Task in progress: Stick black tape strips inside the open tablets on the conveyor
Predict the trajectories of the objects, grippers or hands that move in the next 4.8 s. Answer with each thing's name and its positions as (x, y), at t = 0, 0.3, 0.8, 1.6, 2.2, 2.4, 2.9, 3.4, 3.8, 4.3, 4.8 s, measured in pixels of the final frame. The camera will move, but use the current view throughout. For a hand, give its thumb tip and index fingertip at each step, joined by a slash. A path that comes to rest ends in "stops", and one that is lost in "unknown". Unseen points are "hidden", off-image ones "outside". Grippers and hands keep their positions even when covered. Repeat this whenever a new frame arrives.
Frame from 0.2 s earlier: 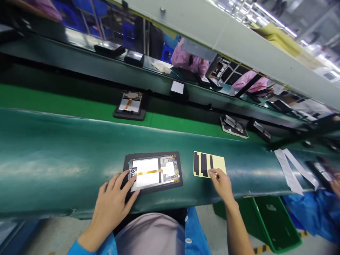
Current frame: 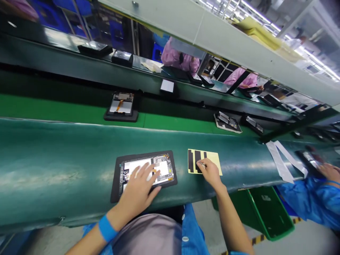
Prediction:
open tablet on black foam pad: (145, 174) (145, 174) (145, 174) (145, 174) (145, 174) (145, 174) (145, 174) (145, 174) (145, 174) (152, 165) (183, 137)
metal tweezers: (202, 164) (197, 153) (195, 154) (196, 152) (205, 149) (197, 153) (134, 180) (133, 173) (143, 166) hidden hidden
left hand: (158, 184)/(160, 172) (192, 177)/(192, 164) (193, 174)/(193, 162) (193, 176)/(195, 163) (194, 175)/(195, 163) (190, 180)/(189, 171) (122, 201)/(126, 197) (125, 196)/(128, 182) (129, 191)/(130, 175) (113, 185)/(115, 172) (114, 187)/(115, 174)
right hand: (199, 163)/(197, 164) (196, 153)/(194, 153) (195, 154)/(192, 154) (194, 152)/(195, 154) (201, 148)/(202, 151) (193, 151)/(195, 155) (132, 181)/(131, 182) (130, 175)/(132, 176) (139, 169)/(140, 165) (154, 181)/(151, 168) (183, 149)/(181, 141)

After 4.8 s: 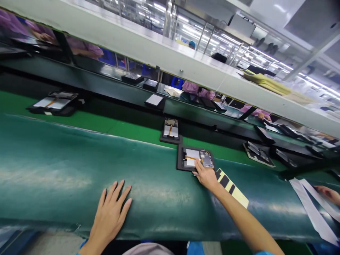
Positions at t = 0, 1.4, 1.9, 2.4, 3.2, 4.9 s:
open tablet on black foam pad: (196, 159) (235, 149) stops
open tablet on black foam pad: (171, 130) hidden (168, 153) (156, 171) (170, 195) (170, 195)
metal tweezers: hidden hidden (174, 172) (165, 222) (160, 194) hidden

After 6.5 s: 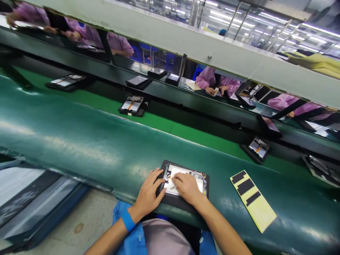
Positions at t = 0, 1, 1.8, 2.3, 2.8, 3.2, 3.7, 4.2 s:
left hand: (162, 187)/(165, 183) (164, 189)/(169, 179) (165, 189)/(171, 178) (168, 189)/(171, 177) (168, 189)/(171, 178) (167, 186)/(170, 178) (167, 193)/(171, 179) (169, 195)/(173, 178)
right hand: (174, 180)/(172, 180) (174, 181)/(173, 182) (173, 180)/(173, 182) (173, 181)/(172, 182) (175, 180)/(171, 181) (175, 180)/(171, 181) (174, 184)/(171, 182) (175, 187)/(169, 183)

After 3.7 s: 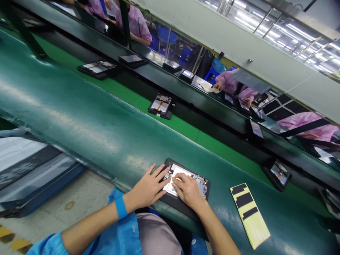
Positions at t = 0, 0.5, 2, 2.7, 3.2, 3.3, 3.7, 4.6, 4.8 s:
yellow sheet of black tape strips: (250, 215) (250, 215) (250, 215) (248, 206) (237, 210) stops
left hand: (167, 192)/(173, 178) (169, 194)/(176, 178) (171, 196)/(174, 178) (171, 199)/(176, 181) (184, 199)/(194, 190) (197, 207)/(206, 197) (220, 223)/(225, 209) (219, 219)/(222, 205) (219, 220)/(223, 205)
right hand: (175, 184)/(172, 181) (177, 188)/(171, 182) (175, 174)/(176, 178) (247, 208)/(253, 208) (239, 225)/(239, 212) (240, 216)/(237, 209) (230, 193)/(228, 191) (228, 192)/(226, 193) (232, 192)/(230, 194)

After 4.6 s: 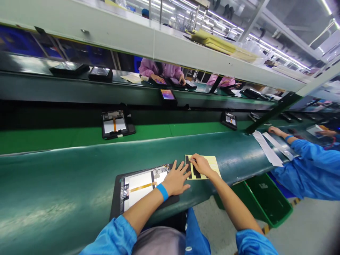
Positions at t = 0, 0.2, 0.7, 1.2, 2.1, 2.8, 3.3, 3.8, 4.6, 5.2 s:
open tablet on black foam pad: (144, 190) (144, 190) (144, 190) (144, 190) (144, 190) (143, 192) (130, 196) (88, 180) (70, 123) (70, 123)
open tablet on black foam pad: (116, 124) (116, 124) (116, 124) (116, 124) (116, 124) (116, 124) (116, 124) (116, 124) (116, 124) (152, 123)
left hand: (191, 186)/(191, 173) (191, 186)/(191, 173) (188, 211)/(187, 199) (116, 221)/(122, 212) (131, 212)/(131, 193) (115, 213)/(115, 196) (98, 206)/(101, 196) (81, 187)/(86, 183) (98, 145)/(97, 151) (104, 168)/(107, 174)
right hand: (191, 159)/(191, 161) (193, 158)/(193, 160) (183, 163)/(184, 166) (129, 195)/(131, 196) (134, 184)/(134, 182) (178, 189)/(181, 181) (164, 183)/(160, 181) (157, 169)/(158, 165) (155, 174)/(155, 171) (162, 124)/(162, 126)

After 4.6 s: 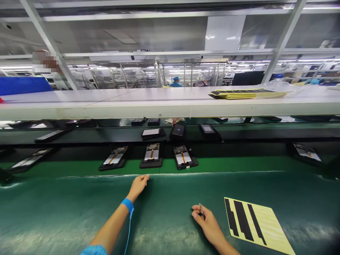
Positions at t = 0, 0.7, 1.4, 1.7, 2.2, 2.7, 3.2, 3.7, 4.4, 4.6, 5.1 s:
open tablet on black foam pad: (184, 157) (186, 156) (181, 180) (178, 195) (181, 236) (184, 234) stops
metal tweezers: (202, 210) hidden hidden (192, 231) (191, 238) (177, 228) (178, 226) (172, 239) (170, 240) stops
left hand: (150, 173)/(148, 179) (152, 196)/(153, 202) (165, 192)/(169, 193) (161, 200)/(163, 197) (161, 211)/(162, 210) (160, 233)/(162, 230) (161, 234)/(162, 238) (160, 234)/(160, 242) (159, 232)/(158, 236) (156, 233)/(156, 238) (154, 241)/(157, 238)
right hand: (192, 213)/(192, 210) (196, 157)/(197, 159) (188, 188)/(190, 196) (184, 235)/(184, 237) (186, 240)/(182, 235) (173, 229)/(170, 225) (173, 229)/(171, 226) (166, 237)/(166, 239) (169, 230)/(168, 233) stops

